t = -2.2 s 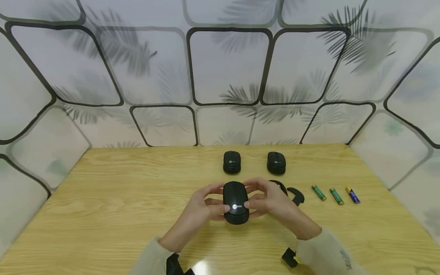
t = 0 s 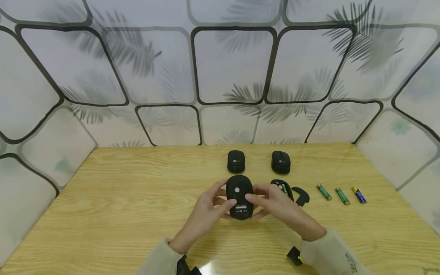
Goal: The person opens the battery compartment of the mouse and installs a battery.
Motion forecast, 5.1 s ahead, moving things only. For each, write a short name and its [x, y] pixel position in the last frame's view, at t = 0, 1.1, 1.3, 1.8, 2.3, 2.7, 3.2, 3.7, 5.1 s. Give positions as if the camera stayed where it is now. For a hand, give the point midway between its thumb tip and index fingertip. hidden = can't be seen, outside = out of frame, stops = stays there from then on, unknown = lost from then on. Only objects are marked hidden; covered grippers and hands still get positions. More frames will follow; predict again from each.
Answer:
black wireless mouse: [240, 197] [243, 206] [243, 206] [243, 206] [243, 207] [244, 205] [238, 202] [232, 202] [230, 204]
black battery cover: [241, 182] [245, 190] [245, 189] [246, 190] [246, 188] [247, 184] [257, 175] [258, 178] [252, 195]
left hand: [235, 190] [240, 198] [240, 198] [241, 198] [241, 198] [241, 196] [235, 195] [229, 194] [227, 195]
right hand: [243, 195] [242, 190] [242, 191] [243, 192] [242, 190] [246, 184] [258, 174] [259, 176] [265, 177]

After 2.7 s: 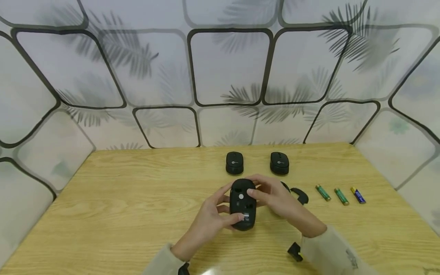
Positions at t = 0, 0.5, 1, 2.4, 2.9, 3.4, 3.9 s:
black wireless mouse: [243, 206] [236, 204] [230, 203] [228, 205] stops
black battery cover: [245, 185] [255, 175] [256, 179] [251, 196] stops
left hand: [240, 198] [234, 196] [228, 195] [226, 197] stops
right hand: [244, 186] [256, 175] [258, 177] [264, 178] [283, 172] [302, 171] [318, 174]

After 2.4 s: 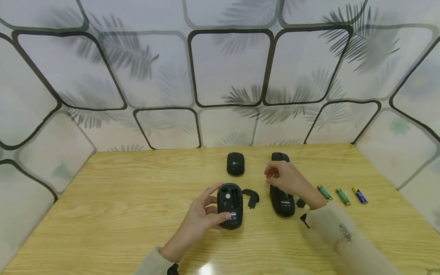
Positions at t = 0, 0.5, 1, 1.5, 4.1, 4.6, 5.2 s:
blue and yellow battery: [360, 196] [360, 196] [360, 196] [360, 196] [360, 196] [354, 187] [350, 180]
right hand: [265, 178] [284, 173] [303, 172] [319, 174] unknown

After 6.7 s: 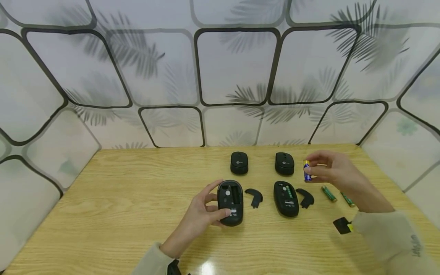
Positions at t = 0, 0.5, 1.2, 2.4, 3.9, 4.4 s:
black wireless mouse: [230, 203] [230, 203] [230, 203] [231, 203] [233, 202] [239, 194]
blue and yellow battery: [307, 171] [291, 169] [270, 171] [240, 185] [239, 193] [244, 187]
left hand: [227, 194] [226, 195] [226, 194] [226, 195] [230, 193] [237, 186]
right hand: [304, 166] [288, 164] [267, 165] [240, 178] [235, 185] [240, 181]

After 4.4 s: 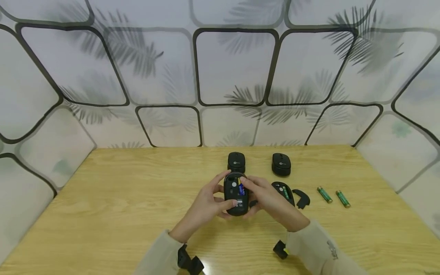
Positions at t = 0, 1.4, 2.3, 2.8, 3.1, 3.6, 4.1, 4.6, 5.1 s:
black wireless mouse: [236, 194] [237, 200] [238, 199] [235, 200] [236, 204] [241, 205] stops
blue and yellow battery: [241, 187] [242, 192] [239, 193] [238, 195] [238, 198] stops
left hand: [234, 186] [233, 191] [231, 194] [227, 198] [227, 201] [225, 193] [239, 178] [259, 164] [273, 155]
right hand: [237, 181] [235, 188] [238, 194] [240, 198] [240, 200] [248, 189] [275, 165] [293, 156] [295, 157]

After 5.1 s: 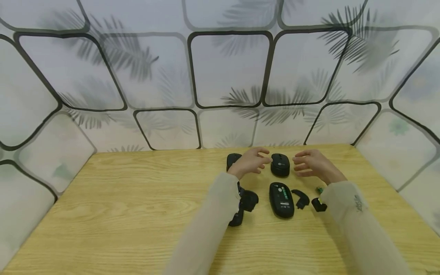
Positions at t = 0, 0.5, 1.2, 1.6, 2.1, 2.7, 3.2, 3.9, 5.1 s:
black wireless mouse: [280, 165] [280, 165] [281, 164] [280, 164] [276, 159] [271, 159] [263, 163] [252, 181] [241, 204]
left hand: [271, 155] [272, 157] [276, 158] [275, 157] [270, 154] [265, 154] [257, 158] [244, 175] [235, 199]
right hand: [294, 157] [290, 157] [285, 158] [283, 158] [281, 153] [277, 153] [269, 158] [260, 174] [250, 196]

